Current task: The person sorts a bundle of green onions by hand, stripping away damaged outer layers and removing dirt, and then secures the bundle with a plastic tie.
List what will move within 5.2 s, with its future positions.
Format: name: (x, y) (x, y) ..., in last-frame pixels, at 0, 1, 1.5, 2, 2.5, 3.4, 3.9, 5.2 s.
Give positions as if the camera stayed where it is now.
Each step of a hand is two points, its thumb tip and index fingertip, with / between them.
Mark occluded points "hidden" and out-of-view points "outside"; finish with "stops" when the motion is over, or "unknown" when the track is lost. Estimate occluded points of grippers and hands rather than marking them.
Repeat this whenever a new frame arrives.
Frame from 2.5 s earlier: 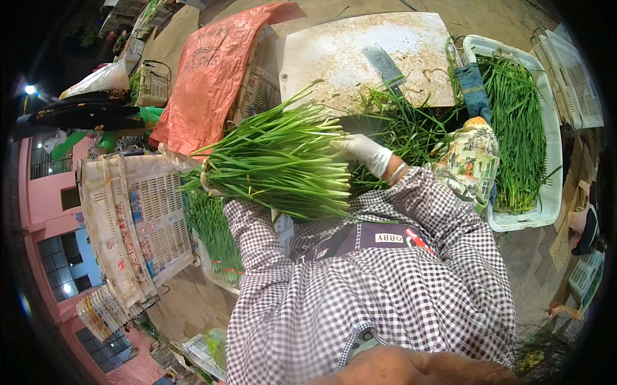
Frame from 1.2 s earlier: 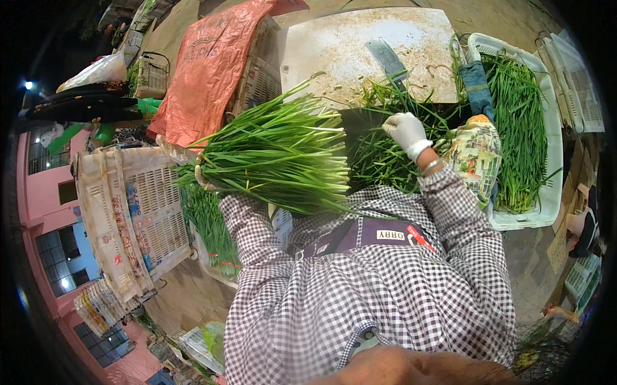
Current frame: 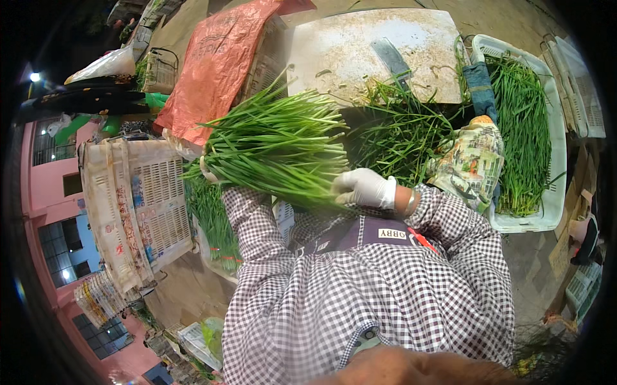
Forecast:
bundle of green onions: (271, 149) (273, 147) (274, 146) (273, 146) (275, 143) (274, 133) (271, 121) (270, 123)
left hand: (206, 160)/(207, 150) (207, 157)/(209, 147) (212, 154)/(214, 146) (210, 154)/(213, 145) (214, 149)/(220, 137) (200, 129)/(204, 120) (201, 126)/(206, 116) (203, 131)/(208, 121)
right hand: (339, 206)/(334, 192) (336, 162)/(332, 156) (363, 163)/(363, 152) (408, 130)/(414, 126) (336, 157)/(326, 154) (360, 156)/(337, 142) (400, 132)/(400, 127) (334, 158)/(337, 151)

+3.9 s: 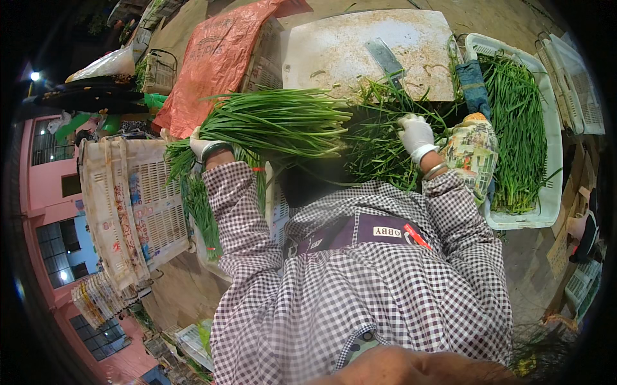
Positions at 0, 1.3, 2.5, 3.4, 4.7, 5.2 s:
left hand: (197, 127)/(202, 117) (199, 132)/(204, 122) (201, 138)/(206, 128) (202, 139)/(207, 131) (207, 143)/(214, 131) (210, 146)/(217, 134)
right hand: (393, 131)/(392, 126) (327, 157)/(330, 150) (332, 145)/(333, 140) (359, 140)/(363, 138) (339, 137)/(335, 140) (376, 120)/(376, 123)

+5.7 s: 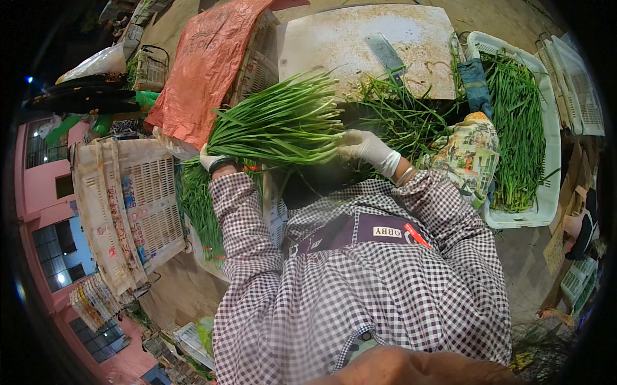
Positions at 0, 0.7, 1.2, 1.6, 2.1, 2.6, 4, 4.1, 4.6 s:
bundle of green onions: (271, 122) (270, 120) (269, 121) (268, 122) (267, 121) (265, 123) (262, 121) (260, 122) (252, 131)
left hand: (207, 141)/(214, 128) (207, 141)/(213, 128) (206, 141)/(212, 129) (206, 139)/(212, 127) (203, 134)/(209, 123) (200, 131)/(206, 122) stops
right hand: (342, 153)/(335, 139) (356, 152)/(351, 133) (336, 152)/(336, 149) (406, 141)/(407, 141) (331, 152)/(332, 146) (324, 155)/(327, 153) (317, 180)/(299, 165) (314, 191)/(293, 179) (291, 144)/(292, 139)

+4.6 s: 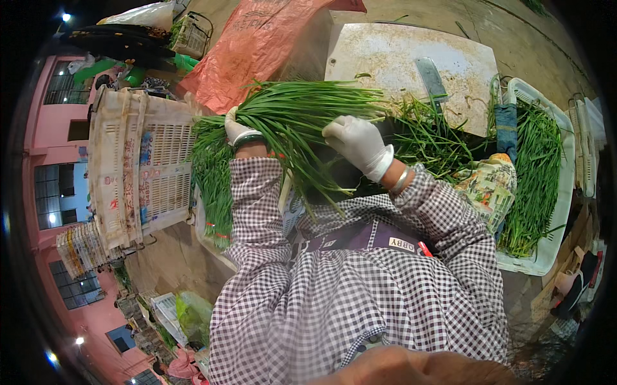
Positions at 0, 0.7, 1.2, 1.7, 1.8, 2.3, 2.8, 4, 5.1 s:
bundle of green onions: (289, 119) (290, 123) (302, 114) (296, 107) (295, 99) (279, 81) (278, 72) (293, 75) (297, 102)
left hand: (236, 107)/(243, 100) (239, 104)/(246, 97) (238, 107)/(245, 100) (226, 94)/(239, 84) (223, 85)/(238, 73) (183, 65)/(194, 59) (178, 60)/(187, 56) (198, 58)/(203, 63) (186, 71)/(191, 81)
right hand: (329, 141)/(332, 136) (295, 86)/(297, 79) (420, 131)/(419, 128) (363, 127)/(364, 119) (366, 136)/(361, 124) (361, 159)/(357, 161) (390, 123)/(378, 110) (391, 118)/(397, 98) (374, 135)/(370, 133)

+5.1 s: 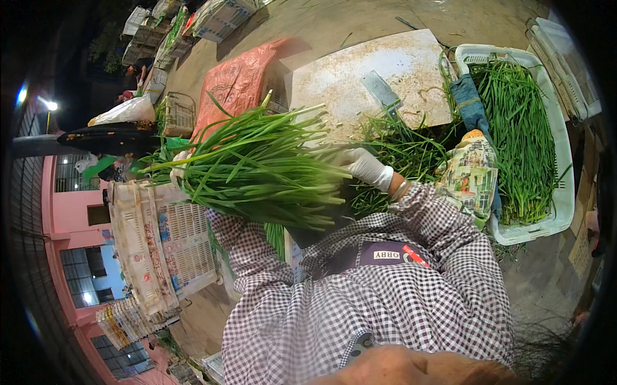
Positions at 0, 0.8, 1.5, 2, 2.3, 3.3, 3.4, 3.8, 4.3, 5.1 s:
bundle of green onions: (258, 169) (255, 188) (261, 198) (261, 198) (260, 199) (258, 201) (258, 199) (258, 199) (258, 202) (258, 207)
left hand: (169, 171)/(175, 179) (172, 194)/(178, 198) (173, 208)/(179, 202) (175, 203)/(183, 202) (178, 207)/(182, 204) (175, 212)/(179, 211) (172, 205)/(180, 207) (174, 207)/(184, 206) (178, 212)/(185, 210) (174, 218)/(182, 215)
right hand: (335, 171)/(332, 169) (319, 158)/(315, 154) (327, 189)/(314, 190) (330, 182)/(331, 180) (375, 171)/(375, 170) (343, 171)/(345, 167) (328, 196)/(328, 189) (314, 203)/(314, 196) (366, 192)/(366, 188) (338, 179)/(341, 175)

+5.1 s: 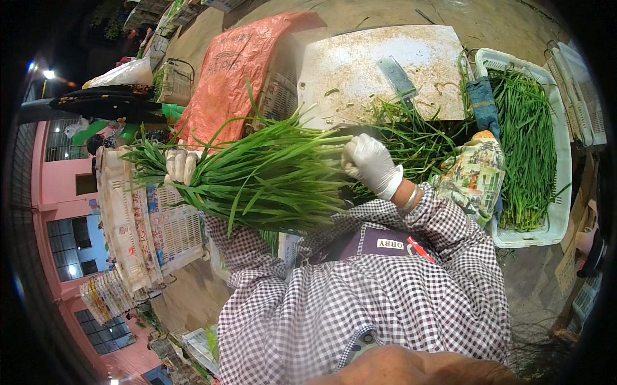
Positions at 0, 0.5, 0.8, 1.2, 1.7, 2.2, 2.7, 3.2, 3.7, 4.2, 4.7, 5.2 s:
bundle of green onions: (261, 178) (260, 181) (260, 185) (267, 181) (266, 183) (264, 180) (263, 182) (260, 188) (259, 189) (259, 191) (260, 170) (347, 105)
left hand: (166, 184)/(175, 182) (163, 190)/(171, 188) (170, 178)/(174, 183) (180, 176)/(186, 178) (175, 183)/(180, 184) (172, 179)/(182, 183) (173, 192)/(179, 184) (170, 195)/(175, 195) (169, 198)/(173, 199) (169, 202)/(171, 201) (191, 162)/(198, 156) (365, 15)/(360, 5)
right hand: (348, 158)/(352, 154) (350, 144)/(341, 137) (350, 154)/(346, 134) (338, 166)/(331, 147) (342, 160)/(337, 145) (332, 165)/(327, 139) (340, 161)/(335, 141) (352, 148)/(353, 135) (338, 161)/(337, 155) (359, 144)/(360, 141) (335, 174)/(315, 135) (327, 93)/(320, 56)

